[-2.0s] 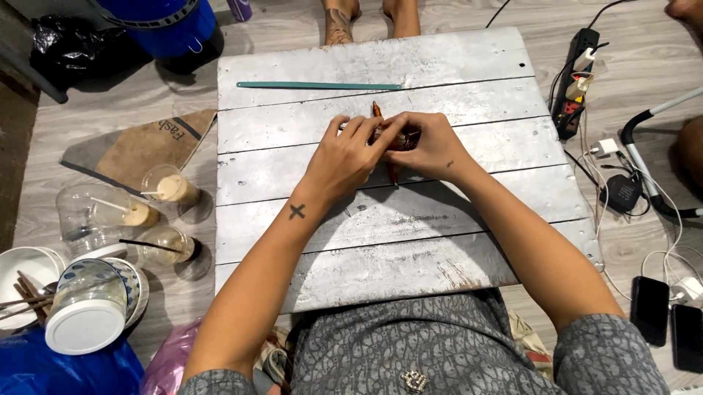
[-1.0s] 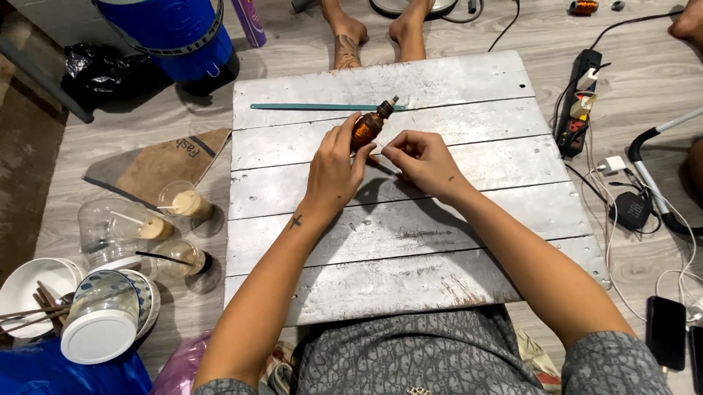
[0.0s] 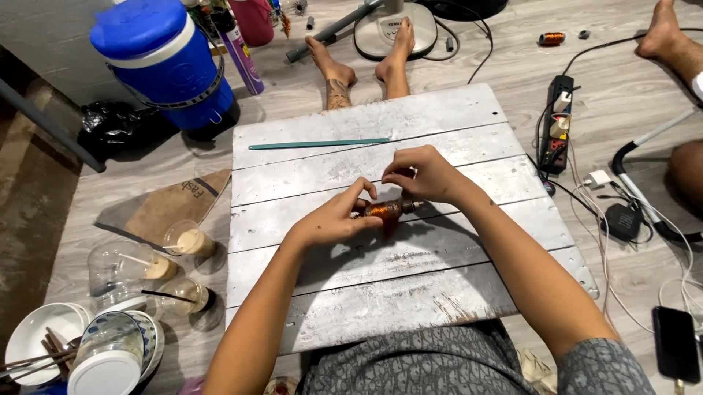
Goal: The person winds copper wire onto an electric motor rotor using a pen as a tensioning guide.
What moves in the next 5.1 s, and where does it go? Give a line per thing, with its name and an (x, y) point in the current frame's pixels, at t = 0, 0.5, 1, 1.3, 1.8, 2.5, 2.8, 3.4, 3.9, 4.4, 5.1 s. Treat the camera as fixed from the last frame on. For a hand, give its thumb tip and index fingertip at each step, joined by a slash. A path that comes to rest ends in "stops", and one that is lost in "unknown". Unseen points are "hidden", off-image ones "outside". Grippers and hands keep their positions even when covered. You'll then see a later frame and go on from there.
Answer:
copper-wound motor rotor: (382, 211) (360, 184) (365, 180) (366, 176) (358, 173) (350, 164) (347, 160) (375, 215) (358, 197) (354, 183) (333, 186)
smartphone with gold charging plug: (674, 342) (674, 342) (674, 342) (674, 342) (674, 342) (674, 342) (674, 342) (674, 342) (674, 342) (674, 342) (678, 242)
left hand: (380, 223)/(374, 199) (363, 193)/(368, 181) (365, 185)/(372, 181) (359, 175)/(371, 185) (355, 170)/(364, 181) (354, 172)/(358, 163) (348, 166)/(354, 162) (374, 223)/(373, 212) (363, 193)/(369, 202) (357, 183)/(360, 190) (338, 187)/(336, 187)
right hand: (387, 182)/(385, 177) (372, 192)/(378, 186) (375, 195)/(369, 185) (371, 200)/(372, 191) (368, 206)/(369, 200) (374, 182)/(374, 184) (375, 181)/(375, 183) (381, 190)/(382, 187) (372, 200)/(374, 193) (537, 177)/(536, 139) (653, 250)/(688, 247)

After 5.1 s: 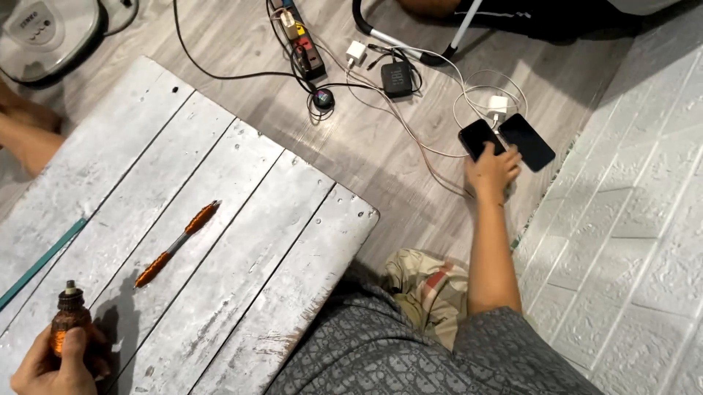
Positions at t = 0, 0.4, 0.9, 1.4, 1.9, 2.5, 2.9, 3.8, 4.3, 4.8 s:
copper-wound motor rotor: (70, 327) (63, 312) (67, 306) (70, 318) (101, 317) (62, 343) (40, 367) (101, 380) (51, 366) (29, 364)
smartphone with gold charging plug: (481, 142) (478, 157) (427, 180) (388, 299) stops
left hand: (77, 326)/(82, 320) (71, 313)/(74, 313) (77, 308)/(76, 304) (76, 315)/(85, 315) (106, 315)/(122, 311) (46, 353)/(86, 329) (24, 384)/(51, 339) (112, 394)/(92, 366) (58, 371)/(57, 343) (38, 362)/(62, 351)
right hand: (468, 158)/(489, 142) (473, 178)/(498, 148) (435, 180)/(465, 166) (450, 140)/(444, 130) (121, 342)/(126, 310) (97, 348)/(106, 356) (80, 375)/(91, 377) (97, 347)/(100, 332) (59, 384)/(54, 371) (87, 369)/(82, 359)

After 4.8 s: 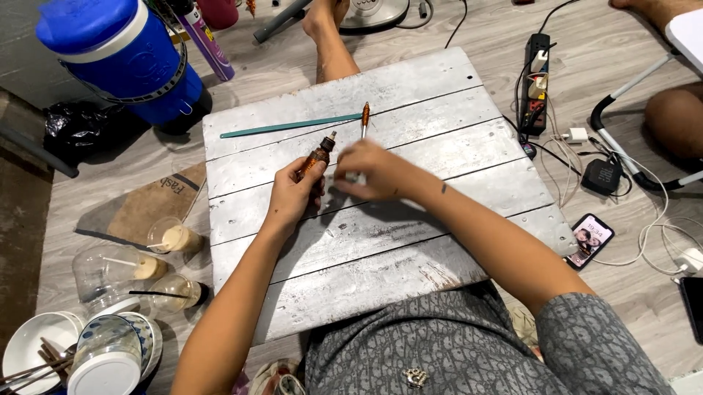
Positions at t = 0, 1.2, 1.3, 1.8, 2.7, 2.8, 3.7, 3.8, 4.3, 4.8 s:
copper-wound motor rotor: (314, 165) (205, 140) (209, 139) (286, 158) (316, 181) (327, 199) (314, 172) (319, 180) (332, 191) (320, 170)
pen wrapped with copper wire: (364, 131) (432, 105) (429, 109) (417, 134) stops
left hand: (324, 164)/(326, 170) (206, 132)/(219, 139) (209, 132)/(224, 139) (295, 156)/(300, 158) (295, 193)/(308, 155) (306, 205)/(319, 164) (298, 182)/(294, 152) (300, 191)/(303, 157) (327, 188)/(331, 170) (315, 164)/(328, 172)
right hand: (340, 186)/(340, 178) (436, 121)/(434, 109) (431, 123)/(432, 115) (332, 160)/(329, 143) (334, 189)/(337, 196) (339, 196)/(327, 180) (334, 183)/(338, 186) (339, 180)/(342, 180) (336, 186)/(338, 178) (335, 181)/(342, 172)

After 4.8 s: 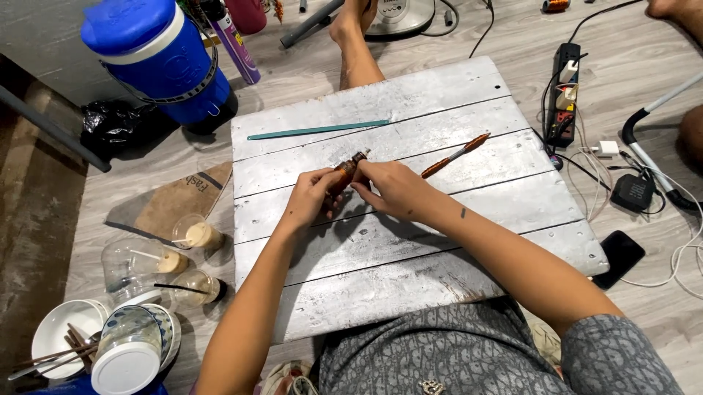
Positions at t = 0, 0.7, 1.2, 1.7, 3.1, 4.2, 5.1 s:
copper-wound motor rotor: (342, 178) (335, 168) (363, 211) (344, 184) (328, 168) (359, 219) (330, 187)
left hand: (337, 172)/(349, 180) (334, 171)/(342, 177) (367, 226)/(358, 200) (356, 193)/(351, 177) (328, 164)/(340, 173) (361, 227)/(356, 208) (324, 198)/(344, 176)
right hand: (356, 189)/(364, 180) (361, 180)/(362, 179) (372, 188)/(366, 183) (357, 187)/(350, 182) (352, 177)/(356, 176) (360, 174)/(356, 168) (352, 187)/(347, 181)

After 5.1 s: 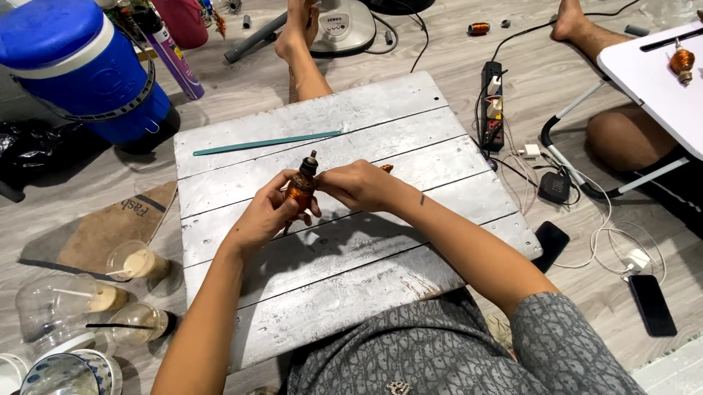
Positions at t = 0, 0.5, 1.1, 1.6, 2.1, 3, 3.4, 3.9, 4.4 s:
copper-wound motor rotor: (300, 191) (306, 184) (178, 159) (126, 181) (199, 162) (315, 166) (340, 201) (331, 199) (320, 188)
pen wrapped with copper wire: (383, 170) (383, 170) (374, 134) (447, 108) (447, 119) (448, 163) stops
left hand: (295, 202)/(312, 180) (316, 189)/(309, 180) (178, 152)/(195, 157) (124, 172)/(146, 181) (207, 153)/(209, 156) (319, 167)/(326, 173) (331, 206)/(335, 182) (327, 197)/(325, 192) (309, 191)/(305, 181)
right hand: (321, 191)/(316, 185) (331, 190)/(329, 186) (360, 147)/(350, 129) (441, 108)/(442, 102) (401, 144)/(402, 145) (348, 183)/(345, 191) (351, 193)/(351, 191) (349, 203)/(349, 194) (347, 203)/(346, 204)

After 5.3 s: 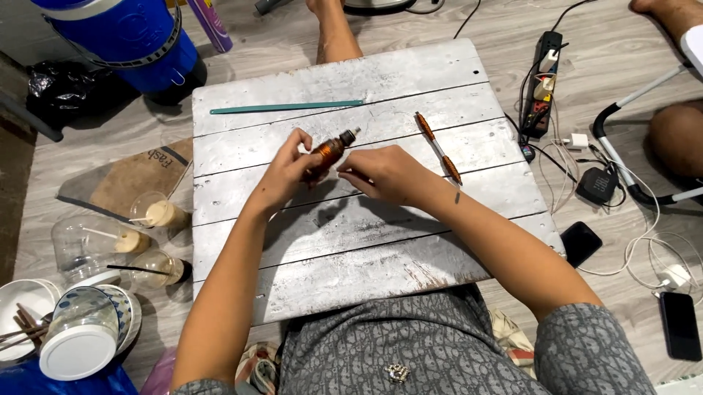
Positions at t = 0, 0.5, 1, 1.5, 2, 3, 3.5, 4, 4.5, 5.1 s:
copper-wound motor rotor: (325, 156) (338, 173) (342, 173) (321, 151) (346, 190) (323, 154) (348, 194) (328, 163) (310, 138) (223, 118)
pen wrapped with copper wire: (438, 148) (438, 148) (438, 148) (438, 148) (438, 148) (438, 148) (438, 148) (438, 148) (405, 145) (410, 119)
left hand: (318, 156)/(309, 149) (330, 182)/(320, 150) (340, 174)/(323, 156) (315, 154)/(300, 140) (337, 193)/(336, 171) (313, 161)/(310, 142) (338, 202)/(335, 176) (330, 171)/(328, 160) (325, 142)/(320, 155) (223, 109)/(239, 113)
right hand: (343, 179)/(347, 173) (357, 167)/(353, 163) (348, 168)/(345, 163) (347, 181)/(340, 176) (352, 158)/(351, 153) (350, 175)/(348, 171) (352, 170)/(353, 166) (343, 180)/(346, 170) (357, 180)/(352, 162) (418, 130)/(393, 113)

